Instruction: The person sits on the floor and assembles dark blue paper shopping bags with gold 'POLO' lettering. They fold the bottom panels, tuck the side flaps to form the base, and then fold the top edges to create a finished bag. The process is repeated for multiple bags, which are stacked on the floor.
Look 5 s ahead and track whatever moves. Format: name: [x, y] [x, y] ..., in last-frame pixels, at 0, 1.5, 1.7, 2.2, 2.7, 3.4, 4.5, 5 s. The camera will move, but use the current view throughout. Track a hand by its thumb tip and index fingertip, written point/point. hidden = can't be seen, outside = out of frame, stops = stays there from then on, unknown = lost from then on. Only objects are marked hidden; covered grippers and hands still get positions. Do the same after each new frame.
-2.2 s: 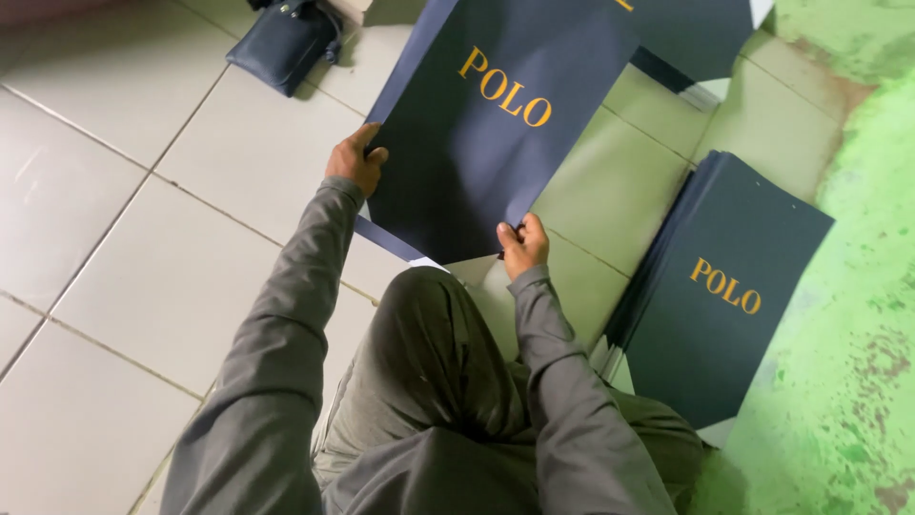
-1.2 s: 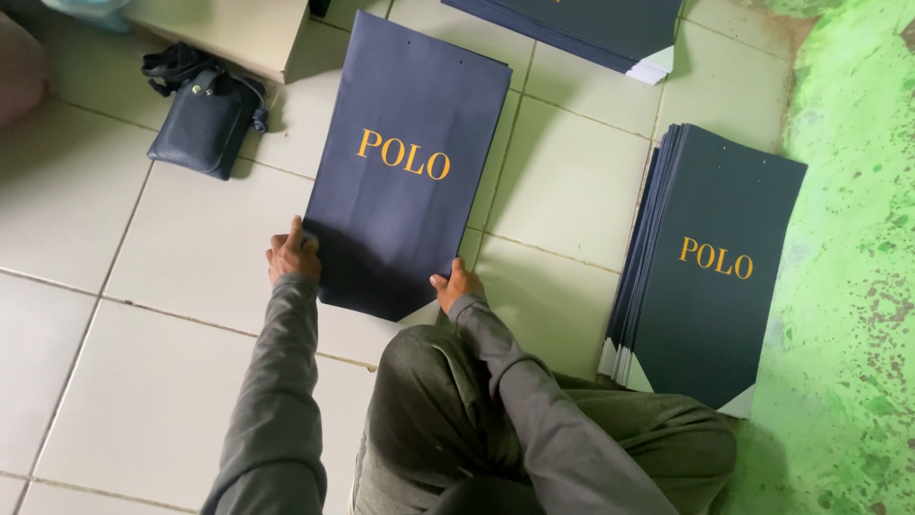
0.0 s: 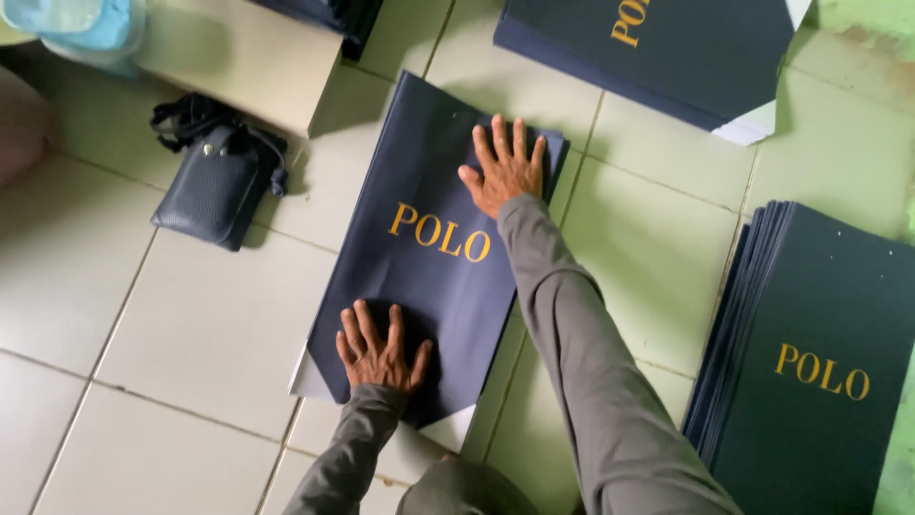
dark blue POLO paper bag: [437, 246] [433, 255] [430, 264] [411, 252] stops
dark blue POLO paper bag: [818, 375] [818, 375] [818, 375] [818, 375] [818, 375] [818, 375] [789, 354] [804, 375]
left hand: [429, 342]/[396, 303] [353, 309]/[317, 278] [347, 314]/[311, 280] [325, 367]/[281, 345] [536, 459]/[532, 440] [690, 416]/[672, 375] [698, 402]/[673, 371] [744, 416]/[723, 385]
right hand: [462, 166]/[478, 128] [459, 357]/[508, 320] [446, 377]/[494, 345] [465, 432]/[494, 383] [658, 514]/[669, 508] [753, 511]/[762, 510] outside outside

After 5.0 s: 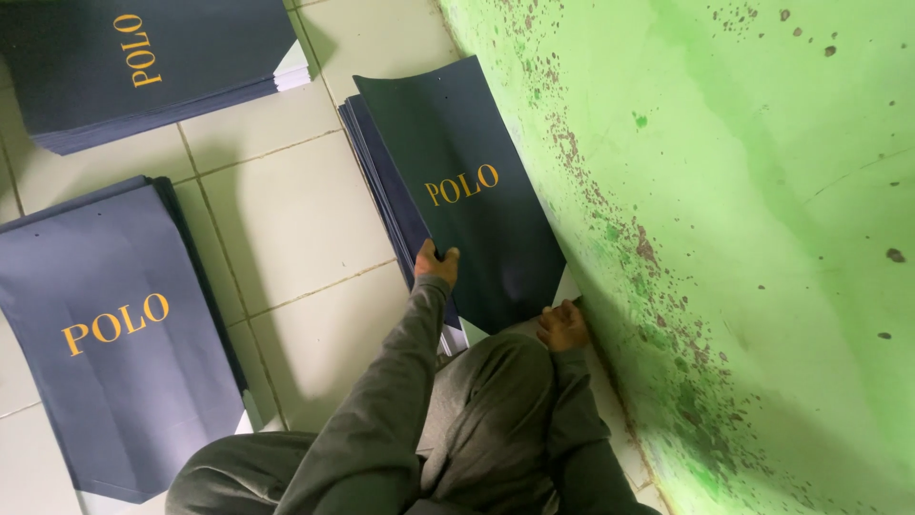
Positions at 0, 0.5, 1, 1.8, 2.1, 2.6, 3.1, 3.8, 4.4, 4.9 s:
dark blue POLO paper bag: [466, 197] [373, 228] [258, 278] [206, 416] [186, 476] [209, 475] [264, 400] [238, 368] outside outside
left hand: [456, 251]/[440, 244] [358, 309]/[356, 292] [256, 415]/[241, 400] outside outside outside outside outside outside outside
right hand: [544, 308]/[567, 303] [482, 253]/[504, 231] [379, 281]/[387, 272] [415, 314]/[362, 319] [160, 507]/[112, 444] [192, 486]/[183, 374] [228, 333]/[185, 307] [295, 135]/[328, 119] [285, 229]/[257, 157] outside

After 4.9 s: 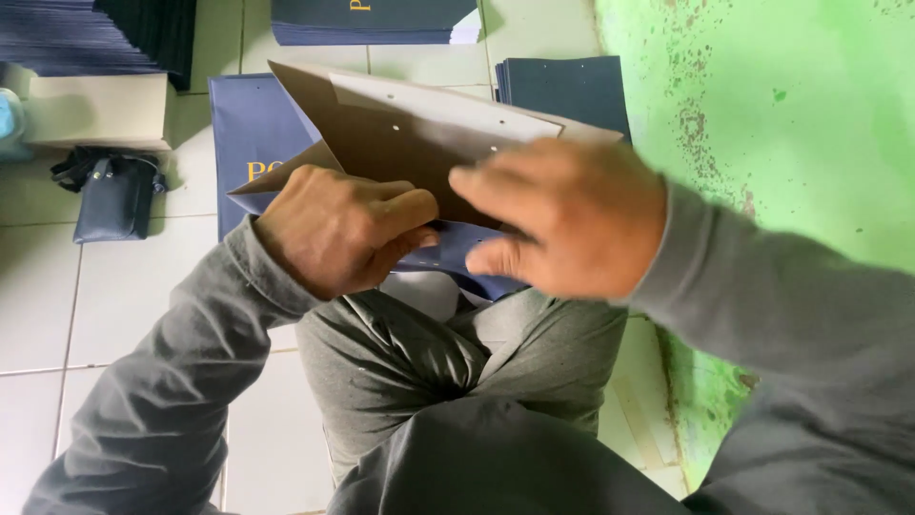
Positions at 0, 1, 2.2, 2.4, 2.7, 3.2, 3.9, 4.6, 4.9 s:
dark blue POLO paper bag: [422, 172] [443, 167] [441, 179] [445, 179] [445, 178] [449, 168] [464, 166] [457, 170] [457, 169]
left hand: [425, 228]/[413, 217] [314, 223]/[326, 173] [302, 195]/[327, 176] [297, 189]/[328, 175] [307, 192]/[335, 181] [311, 166]/[331, 161] [413, 240]/[394, 164] [451, 247]/[444, 189] [453, 246]/[447, 186]
right hand: [472, 245]/[461, 164] [588, 211]/[587, 187] [581, 180]/[542, 158] [579, 181]/[535, 165] [567, 177]/[542, 154] [510, 246]/[513, 168] [511, 241]/[508, 170] [651, 142]/[614, 120] [605, 204]/[585, 179]

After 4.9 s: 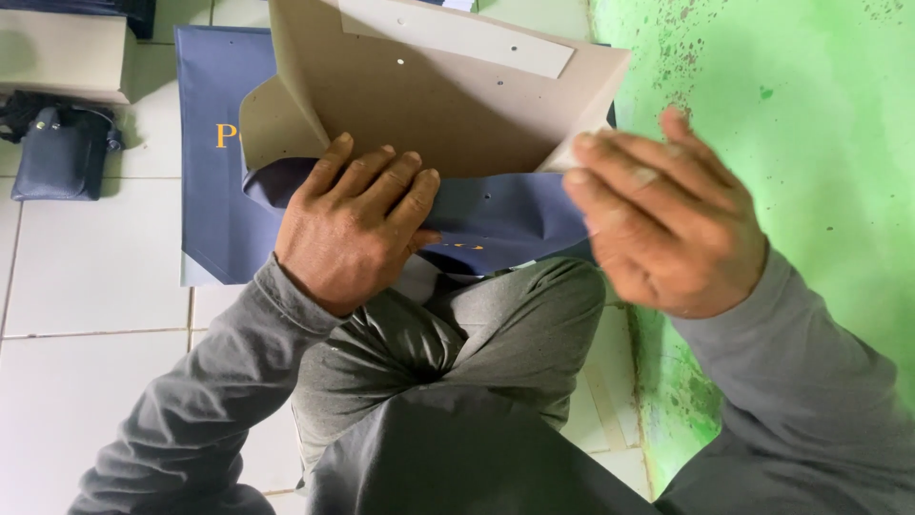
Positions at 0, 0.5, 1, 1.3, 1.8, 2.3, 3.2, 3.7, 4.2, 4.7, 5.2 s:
dark blue POLO paper bag: [440, 150] [425, 145] [430, 146] [448, 151] [458, 146] [465, 159] [459, 153] [452, 148] [456, 148] [444, 117] [404, 137]
left hand: [434, 231]/[429, 168] [426, 219]/[425, 165] [426, 213]/[419, 163] [440, 226]/[426, 175] [439, 209]/[434, 173] [305, 218]/[316, 175] [405, 215]/[391, 218] [371, 203]/[363, 221] [356, 205]/[352, 212] [411, 195]/[400, 192] [298, 101]/[289, 111]
right hand: [594, 195]/[575, 168] [547, 229]/[471, 149] [561, 231]/[512, 166] [513, 227]/[506, 181] [497, 204]/[484, 176] [520, 184]/[501, 170] [466, 210]/[482, 211] [516, 197]/[518, 201] [517, 188]/[528, 197] [440, 192]/[430, 182] [539, 157]/[498, 163]

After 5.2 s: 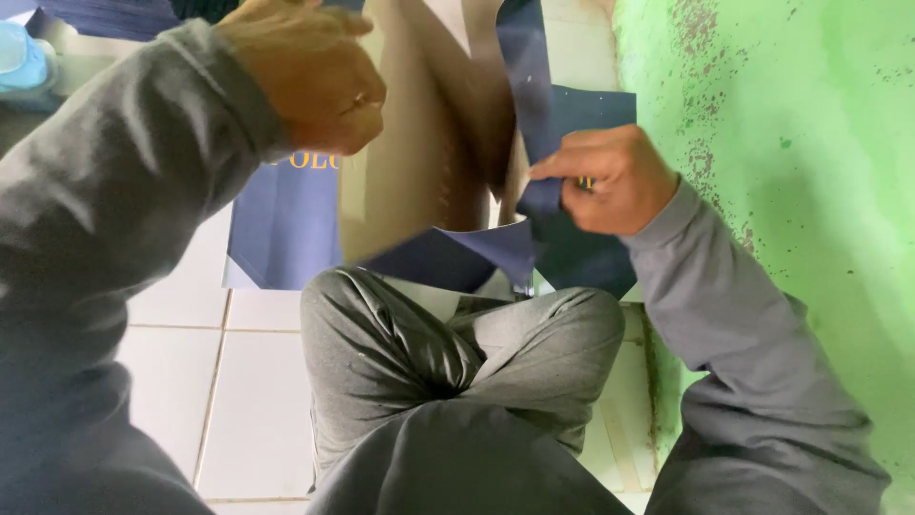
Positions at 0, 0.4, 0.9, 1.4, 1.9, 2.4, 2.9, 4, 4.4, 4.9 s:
dark blue POLO paper bag: [450, 150] [504, 143] [533, 165] [532, 156] [506, 158] [499, 156] [503, 161] [508, 168] [515, 152] [525, 162]
left hand: [363, 113]/[352, 122] [445, 231]/[455, 189] [437, 203]/[482, 235] [510, 193]/[478, 205] [494, 204]/[477, 216] [454, 195]/[459, 184] [421, 222]/[450, 210] [420, 215]/[455, 198] [531, 243]/[539, 173] [492, 248]/[499, 199]
right hand: [572, 176]/[534, 178] [596, 134]/[571, 129] [643, 142]/[609, 135] [621, 220]/[604, 121] [594, 252]/[541, 164] [588, 231]/[563, 158] [572, 234]/[563, 163] [570, 232]/[571, 165] [559, 264]/[562, 170] [558, 265]/[542, 201]

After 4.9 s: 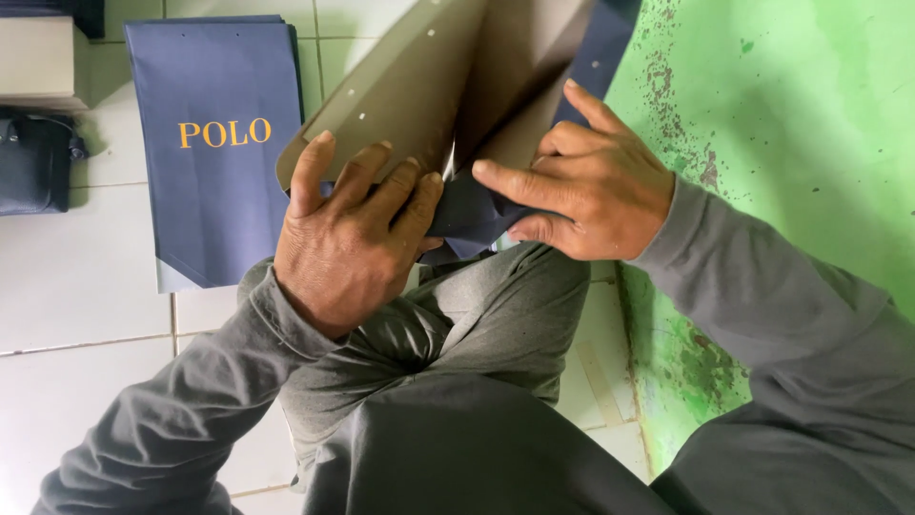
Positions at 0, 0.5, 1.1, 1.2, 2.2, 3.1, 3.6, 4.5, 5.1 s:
dark blue POLO paper bag: [457, 129] [425, 121] [402, 115] [397, 112] [387, 134] [376, 151] [371, 143] [374, 150] [382, 163]
left hand: [436, 230]/[434, 176] [447, 237]/[444, 176] [459, 220]/[446, 214] [460, 207]/[448, 203] [367, 157]/[351, 144] [285, 173]/[274, 184] [226, 148]/[240, 137] [255, 152]/[254, 157] [219, 199]/[208, 190]
right hand: [510, 238]/[484, 170] [496, 219]/[484, 188] [496, 207]/[489, 199] [499, 195]/[498, 201] [460, 225]/[463, 117] [556, 155]/[547, 145] [551, 147]/[508, 118] [535, 210]/[535, 185] [566, 187]/[583, 174]

